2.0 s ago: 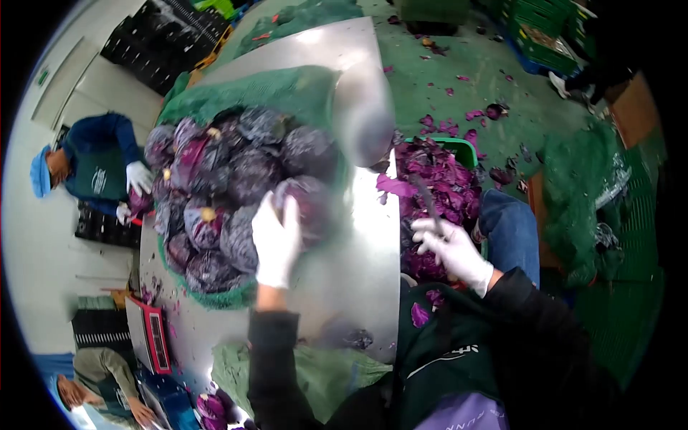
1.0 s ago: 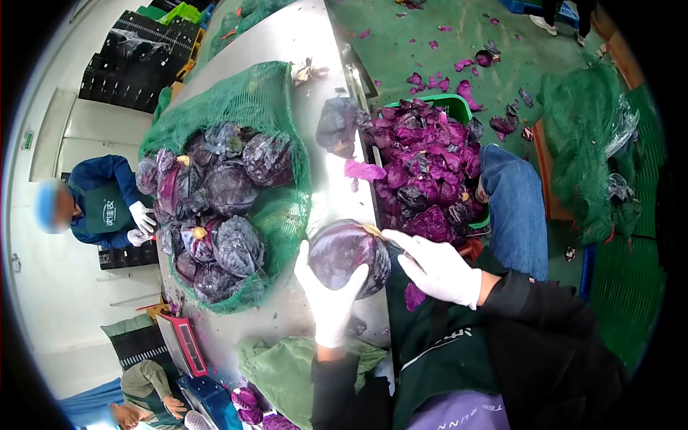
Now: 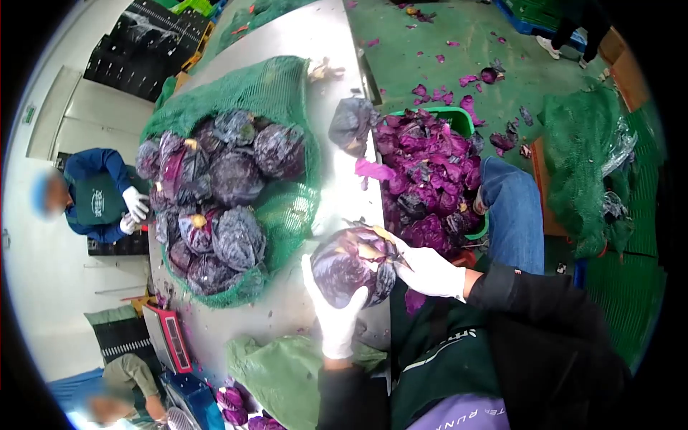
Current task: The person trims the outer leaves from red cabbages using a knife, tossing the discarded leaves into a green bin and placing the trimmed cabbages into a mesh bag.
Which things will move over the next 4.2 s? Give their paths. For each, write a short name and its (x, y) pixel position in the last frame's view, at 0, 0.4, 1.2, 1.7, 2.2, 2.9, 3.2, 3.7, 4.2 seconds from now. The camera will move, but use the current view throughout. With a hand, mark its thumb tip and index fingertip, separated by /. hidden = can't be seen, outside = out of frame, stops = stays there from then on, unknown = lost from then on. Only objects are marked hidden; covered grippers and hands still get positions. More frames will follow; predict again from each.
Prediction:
red cabbage: (353, 267) (356, 256) (358, 273) (362, 271) (355, 280) (356, 284) (345, 285) (355, 282) (359, 281)
knife with wooden handle: (387, 250) (366, 212) (374, 266) (389, 194) (379, 223) (373, 246) (361, 264) (359, 270) (367, 245)
left hand: (366, 284)/(306, 255) (349, 261)/(317, 235) (371, 285)/(321, 278) (367, 286)/(324, 278) (338, 280)/(322, 258) (348, 291)/(315, 284) (351, 298)/(310, 286) (389, 296)/(326, 277) (392, 293)/(330, 277)
right hand: (396, 262)/(390, 235) (396, 224)/(378, 201) (394, 280)/(390, 239) (403, 218)/(398, 210) (375, 241)/(378, 208) (402, 279)/(391, 254) (390, 288)/(379, 263) (389, 278)/(376, 245) (385, 250)/(372, 235)

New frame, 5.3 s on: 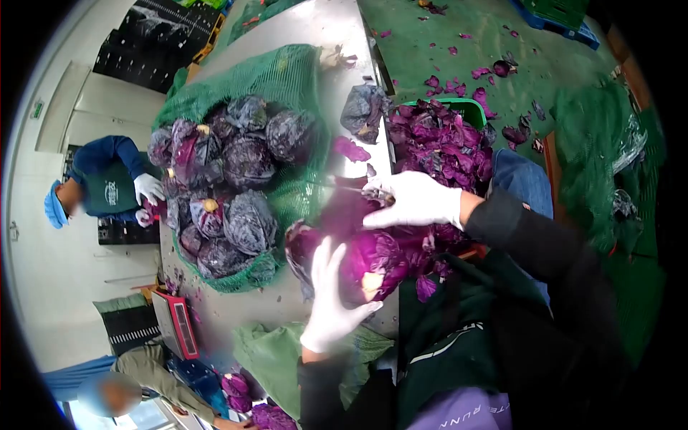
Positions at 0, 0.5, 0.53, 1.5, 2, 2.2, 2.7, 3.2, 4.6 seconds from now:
red cabbage: (371, 264) (365, 275) (361, 275) (344, 295) (340, 302) (338, 308) (352, 267) (349, 273) (366, 257)
knife with wooden handle: (363, 190) (377, 230) (377, 229) (335, 249) (339, 261) (380, 163) (375, 229) (409, 212) (371, 261)
left hand: (377, 304)/(345, 244) (380, 301)/(335, 258) (375, 304)/(330, 261) (352, 300)/(327, 282) (361, 315)/(335, 290) (348, 319)/(314, 292) (344, 277)/(314, 255) (337, 287)/(313, 260) (388, 273)/(327, 239)
right hand: (368, 219)/(373, 194) (389, 241)/(392, 229) (390, 239)/(395, 230) (362, 270)/(359, 236) (359, 262)/(358, 250) (384, 196)/(387, 190) (377, 246)/(381, 235) (409, 221)/(401, 208) (401, 273)/(389, 232)

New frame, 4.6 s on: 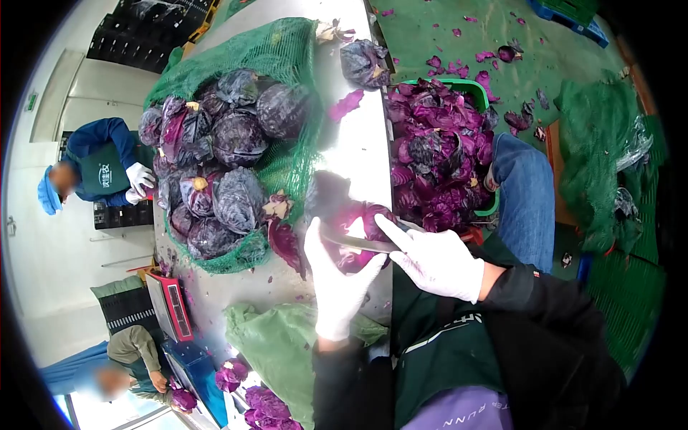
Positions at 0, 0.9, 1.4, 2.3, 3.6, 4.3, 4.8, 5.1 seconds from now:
red cabbage: (358, 239) (365, 250) (369, 253) (357, 270) (328, 271) (367, 260) (371, 258) (375, 254)
knife with wooden handle: (363, 244) (377, 160) (382, 126) (387, 238) (444, 141) (376, 213) (392, 217) (399, 209)
left hand: (381, 257)/(317, 219) (385, 279)/(323, 239) (385, 286)/(334, 241) (377, 279)/(346, 253) (302, 279)/(302, 264) (361, 269)/(337, 254) (357, 259)/(339, 248) (332, 265)/(325, 247)
right hand: (395, 258)/(383, 213) (384, 219)/(376, 168) (398, 152)/(401, 143) (379, 256)/(367, 221) (411, 160)/(410, 136) (374, 264)/(386, 231) (376, 264)/(398, 228) (384, 247)/(399, 219)

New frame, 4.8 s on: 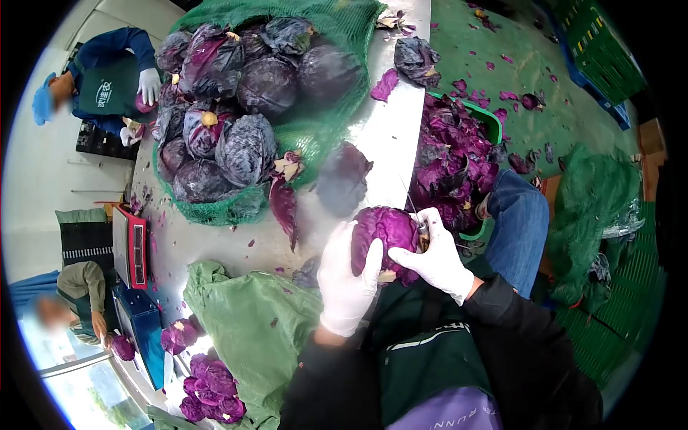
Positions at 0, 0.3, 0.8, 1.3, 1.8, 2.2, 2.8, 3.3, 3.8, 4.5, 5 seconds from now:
red cabbage: (384, 244) (385, 242) (389, 242) (380, 252) (381, 254) (377, 253) (357, 255) (346, 265) (345, 247) (355, 234) (354, 233)
knife with wooden handle: (414, 210) (422, 204) (419, 205) (407, 199) (401, 196) (389, 197) (403, 193) (376, 223) (374, 239) (371, 218) (369, 189)
left hand: (372, 241)/(355, 226) (342, 242)/(339, 221) (383, 244)/(381, 213) (313, 207)/(301, 191) (371, 246)/(370, 234) (309, 218)/(321, 218) (368, 273)/(333, 217) (359, 297)/(307, 240) (367, 266)/(311, 222) (379, 246)/(322, 207) (375, 249)/(317, 213)
right hand: (388, 252)/(414, 222) (399, 237)/(417, 214) (401, 240)/(412, 212) (394, 253)/(403, 216) (389, 257)/(400, 217) (379, 258)/(392, 212) (396, 232)/(387, 222) (374, 256)/(374, 246) (393, 254)/(388, 217) (381, 232)/(377, 206) (385, 205)/(376, 193)

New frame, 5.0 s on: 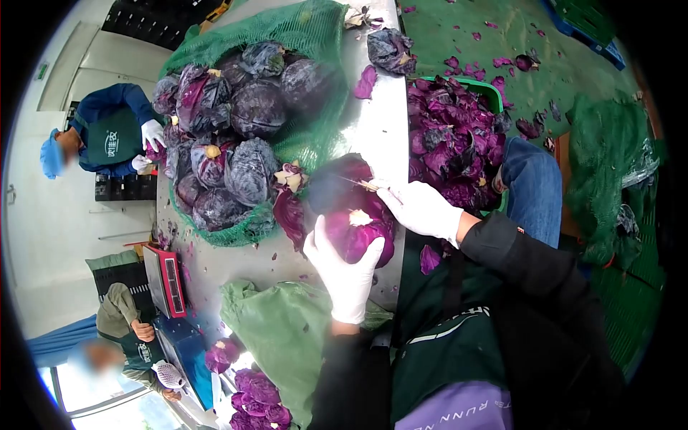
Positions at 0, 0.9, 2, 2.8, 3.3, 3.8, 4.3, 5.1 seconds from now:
red cabbage: (358, 230) (357, 241) (366, 243) (346, 261) (336, 249) (327, 216) (343, 224) (350, 234)
knife with wooden handle: (368, 186) (423, 129) (394, 178) (390, 161) (351, 226) (395, 147) (458, 82) (379, 173)
left hand: (381, 242)/(320, 218) (350, 245)/(318, 221) (392, 271)/(330, 228) (369, 283)/(308, 244) (364, 267)/(297, 236) (293, 243)/(299, 206) (384, 236)/(317, 219) (307, 250)/(345, 220)
right hand: (384, 198)/(375, 188) (412, 162)/(414, 154) (403, 206)/(397, 165) (393, 176)/(391, 163) (375, 243)/(366, 212) (403, 186)/(399, 138) (424, 128)/(414, 127) (386, 211)/(370, 194)

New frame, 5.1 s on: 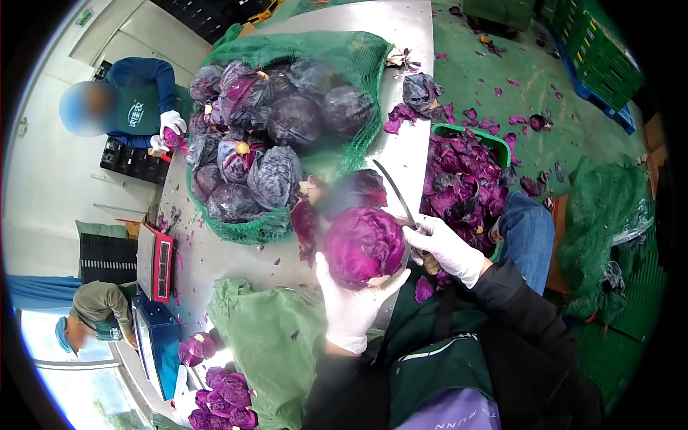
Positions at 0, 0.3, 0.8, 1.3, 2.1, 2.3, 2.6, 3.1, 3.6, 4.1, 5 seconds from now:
red cabbage: (364, 247) (377, 255) (387, 240) (393, 235) (385, 246) (357, 261) (380, 253) (400, 248) (367, 280) (357, 276) (371, 277)
knife with wooden handle: (400, 199) (401, 205) (409, 210) (409, 229) (418, 189) (390, 202) (449, 181) (405, 184) (390, 219) (357, 247) (402, 213)
left hand: (326, 254)/(361, 236) (367, 266)/(336, 244) (407, 264)/(364, 227) (417, 256)/(375, 219) (402, 273)/(362, 238) (367, 276)/(330, 253) (397, 272)/(357, 236) (405, 276)/(387, 228) (383, 298)/(345, 257) (359, 277)/(333, 254) (377, 287)/(342, 260)
right hand: (401, 232)/(387, 216) (405, 232)/(395, 226) (427, 234)/(422, 210) (417, 246)/(416, 213) (426, 199)/(416, 190) (411, 219)/(403, 214) (429, 191)/(437, 164) (410, 215)/(416, 198) (387, 240)/(391, 220) (381, 274)/(378, 231) (416, 226)/(422, 225)

